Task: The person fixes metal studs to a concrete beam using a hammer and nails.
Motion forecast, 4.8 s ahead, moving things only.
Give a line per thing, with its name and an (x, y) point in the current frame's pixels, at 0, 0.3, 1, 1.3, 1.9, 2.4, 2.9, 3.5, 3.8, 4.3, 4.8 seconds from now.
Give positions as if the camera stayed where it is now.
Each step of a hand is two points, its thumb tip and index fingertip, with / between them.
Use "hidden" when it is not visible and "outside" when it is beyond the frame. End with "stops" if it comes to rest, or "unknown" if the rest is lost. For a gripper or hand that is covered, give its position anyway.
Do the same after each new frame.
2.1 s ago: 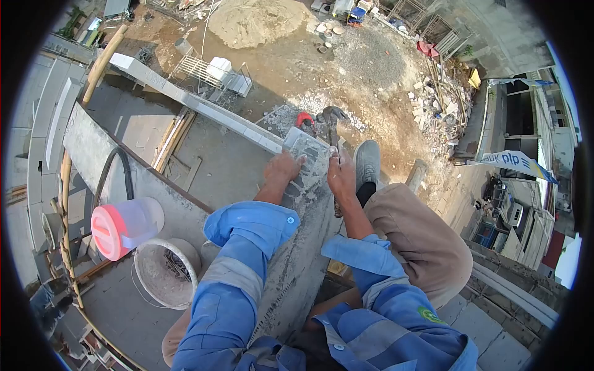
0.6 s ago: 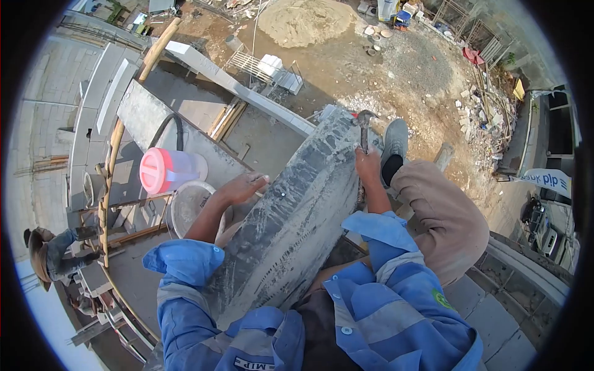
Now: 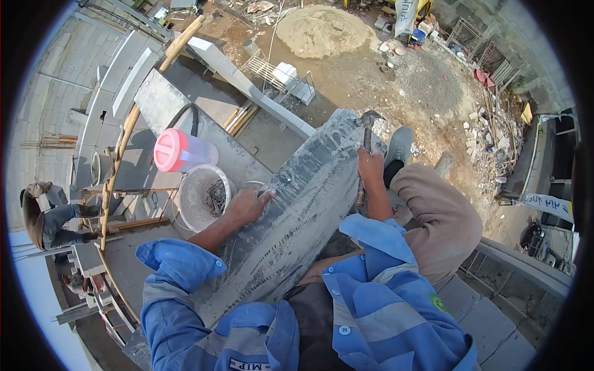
claw hammer: (368, 139) (399, 128) (381, 140) (430, 179) (555, 253) (499, 266) (449, 270) (442, 257) (443, 244) (444, 194) (463, 181)
long gray cement-stained board: (292, 218) (258, 187) hidden hidden outside (490, 62) (540, 165) (536, 171) (529, 154) (436, 71) (431, 74)
left hand: (271, 194)/(257, 192) (217, 170)/(201, 170) unknown
right hand: (358, 148)/(359, 150) (387, 131)/(388, 136) (369, 149)/(372, 157) (408, 191)/(412, 194) (532, 268)/(536, 243) unknown

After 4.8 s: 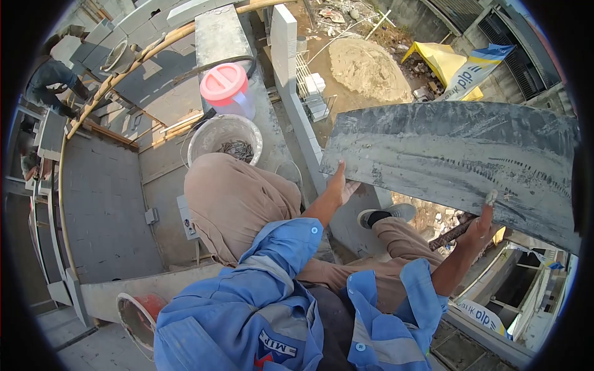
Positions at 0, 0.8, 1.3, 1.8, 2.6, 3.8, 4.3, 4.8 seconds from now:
claw hammer: (459, 232) (431, 222) (387, 230) (385, 230) (344, 170) (346, 178) stops
long gray cement-stained board: (464, 158) (420, 177) (372, 185) (365, 187) (362, 178) (354, 183) stops
left hand: (342, 158)/(350, 166) (306, 158)/(309, 171) (276, 163)/(291, 179) (280, 160)/(295, 175) (283, 164)/(294, 179) (215, 157)/(214, 159) (214, 156)/(214, 157) (239, 147)/(236, 143)
right hand: (492, 198)/(488, 193) (445, 205)/(440, 200) (402, 209)/(398, 207) (379, 225)/(377, 229) (343, 178)/(347, 185) (342, 189)/(350, 192) stops

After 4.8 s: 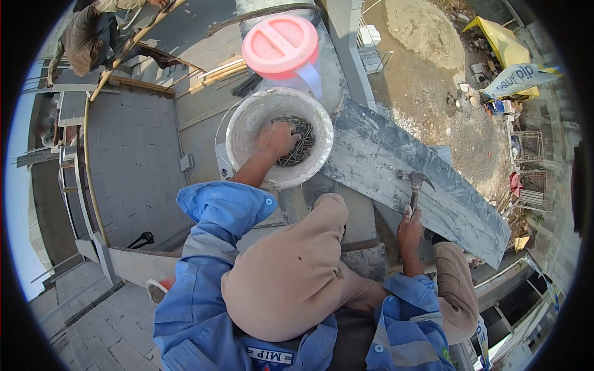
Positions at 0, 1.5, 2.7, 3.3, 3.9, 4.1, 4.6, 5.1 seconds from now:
claw hammer: (415, 198) (414, 200) (412, 197) (411, 199) (412, 197) (411, 196) (391, 166) (400, 152)
small metal nail: hidden hidden (373, 126) (364, 119) (352, 117) stops
left hand: (299, 137)/(294, 129) (291, 151)/(285, 147) (380, 131)/(377, 124) (370, 122)/(366, 117) (354, 125)/(351, 117) stops
right hand: (408, 209)/(413, 210) (405, 209)/(415, 207) (405, 212)/(413, 211) (404, 210)/(412, 209) (406, 209)/(411, 211) (407, 208)/(411, 210) (389, 179)/(394, 168) (395, 169)/(400, 153)

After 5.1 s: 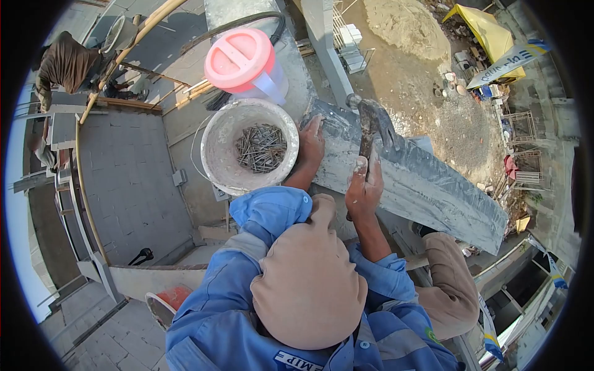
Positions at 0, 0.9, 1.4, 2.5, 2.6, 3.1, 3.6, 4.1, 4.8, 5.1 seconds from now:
claw hammer: (366, 147) (350, 147) (358, 169) (382, 136) (372, 137) (384, 136) (374, 134) (360, 142) (382, 136) (367, 140)
right hand: (362, 164)/(366, 148) (348, 157)/(353, 150) (358, 184)/(362, 174) (382, 151)/(384, 135) (369, 151)/(372, 137) (379, 151)/(383, 132) (370, 150)/(372, 138) (359, 155)/(361, 151) (379, 150)/(378, 144) (360, 153)/(370, 140)

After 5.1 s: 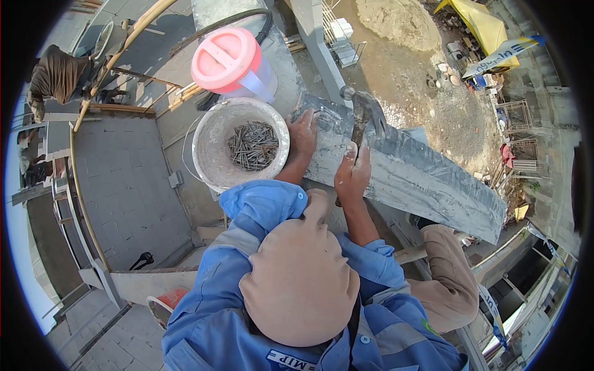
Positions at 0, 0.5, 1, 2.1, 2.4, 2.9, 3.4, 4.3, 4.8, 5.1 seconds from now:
claw hammer: (357, 133) (377, 140) (395, 147) (350, 172) stops
small metal nail: hidden hidden hidden hidden hidden hidden (236, 136) (311, 155) stops
left hand: (314, 118)/(311, 111) (314, 118)/(311, 111) (314, 117)/(311, 109) (304, 198)/(311, 183) (240, 146)/(242, 137) (247, 150)/(247, 142) (241, 135)/(237, 134) (311, 151)/(309, 146) (306, 161)/(310, 153) (305, 161)/(310, 152)
right hand: (351, 146)/(361, 133) (358, 148)/(360, 138) (381, 153)/(378, 138) (349, 187)/(356, 180) stops

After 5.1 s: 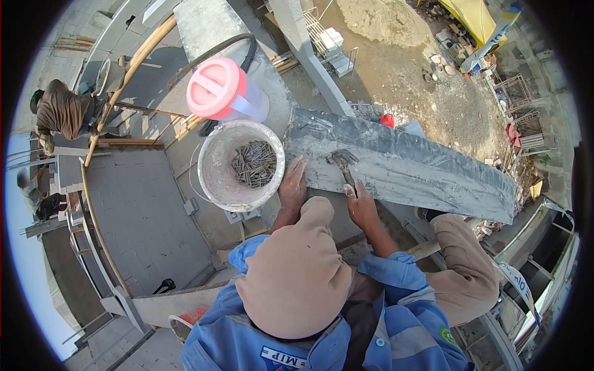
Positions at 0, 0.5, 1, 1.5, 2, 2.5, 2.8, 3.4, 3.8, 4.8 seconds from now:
claw hammer: (348, 174) (347, 174) (348, 173) (347, 173) (344, 172) (353, 161) (360, 166) (370, 161) (339, 163) (365, 162)
small metal nail: (304, 162) (314, 158) (311, 155) (305, 148) stops
left hand: (303, 170)/(305, 161) (308, 172)/(316, 157) (307, 168)/(313, 153) (304, 156)/(304, 147) (302, 154)/(300, 145) stops
right hand: (349, 190)/(354, 181) (349, 189)/(355, 180) (349, 190)/(356, 182) (349, 189)/(357, 182) (347, 188)/(350, 182) (351, 179)/(351, 171) (353, 185)/(355, 172) (360, 175)/(356, 161) (336, 180)/(340, 175) (349, 178)/(358, 164)

